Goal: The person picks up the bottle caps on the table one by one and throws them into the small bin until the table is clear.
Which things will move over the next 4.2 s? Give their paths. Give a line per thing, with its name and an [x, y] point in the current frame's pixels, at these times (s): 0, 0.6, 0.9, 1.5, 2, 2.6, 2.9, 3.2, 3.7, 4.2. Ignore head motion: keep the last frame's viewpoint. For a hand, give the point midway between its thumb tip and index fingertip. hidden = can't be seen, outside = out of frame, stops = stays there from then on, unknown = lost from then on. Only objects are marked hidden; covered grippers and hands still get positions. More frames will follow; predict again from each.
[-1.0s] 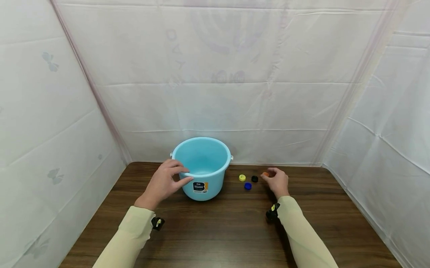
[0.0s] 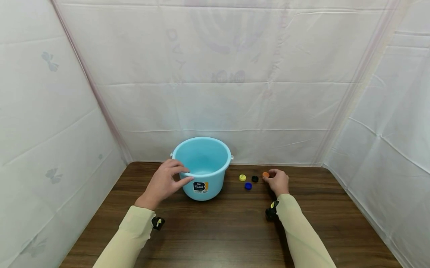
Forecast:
orange bottle cap: [265, 175] [266, 175] [266, 175] [265, 175] [266, 175] [266, 174] [265, 174] [264, 173] [263, 172] [258, 168]
right hand: [261, 176] [261, 176] [261, 175] [261, 176] [260, 176] [261, 174] [260, 174] [259, 174] [257, 173] [252, 168]

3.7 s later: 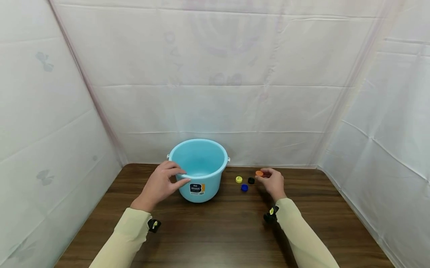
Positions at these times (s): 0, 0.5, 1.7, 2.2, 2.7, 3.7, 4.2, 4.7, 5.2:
orange bottle cap: [259, 173] [255, 169] [247, 164] [243, 161] [237, 158] [223, 154] [218, 154] [215, 154] [214, 154]
right hand: [253, 174] [248, 170] [240, 166] [235, 163] [229, 159] [215, 154] [211, 154] [208, 155] [207, 155]

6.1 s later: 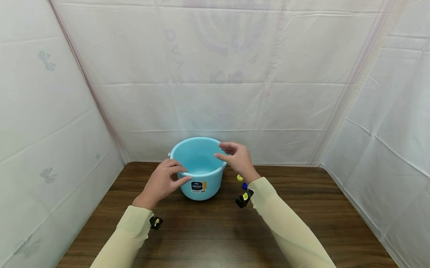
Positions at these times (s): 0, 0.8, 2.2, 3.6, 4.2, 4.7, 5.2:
right hand: [212, 150] [233, 156] [248, 170] [248, 177] stops

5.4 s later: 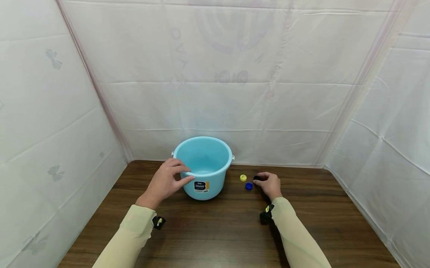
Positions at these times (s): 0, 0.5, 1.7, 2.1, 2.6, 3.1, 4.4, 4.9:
black bottle cap: [257, 178] [260, 179] [257, 173] [255, 170] [253, 168] [245, 164] [224, 154] [221, 153]
right hand: [251, 179] [254, 180] [250, 174] [249, 171] [245, 168] [238, 165] [217, 154] [214, 155]

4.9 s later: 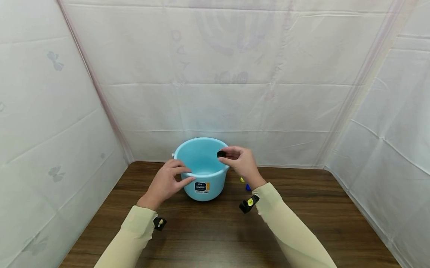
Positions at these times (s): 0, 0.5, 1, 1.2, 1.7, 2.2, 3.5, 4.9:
right hand: [214, 155] [212, 155] [216, 153] [219, 154] [229, 156] [236, 162] [242, 182] [243, 188]

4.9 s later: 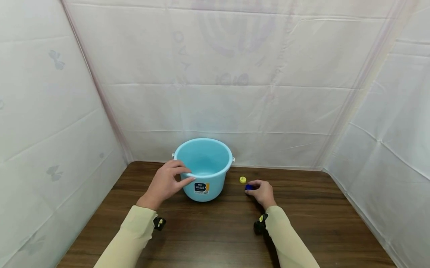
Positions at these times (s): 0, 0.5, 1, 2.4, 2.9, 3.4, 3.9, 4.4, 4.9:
blue bottle cap: [249, 188] [249, 188] [248, 187] [248, 187] [250, 180] [249, 173] [244, 166] [235, 160] [227, 155]
right hand: [242, 189] [242, 189] [242, 189] [242, 188] [243, 182] [242, 174] [237, 167] [227, 161] [219, 156]

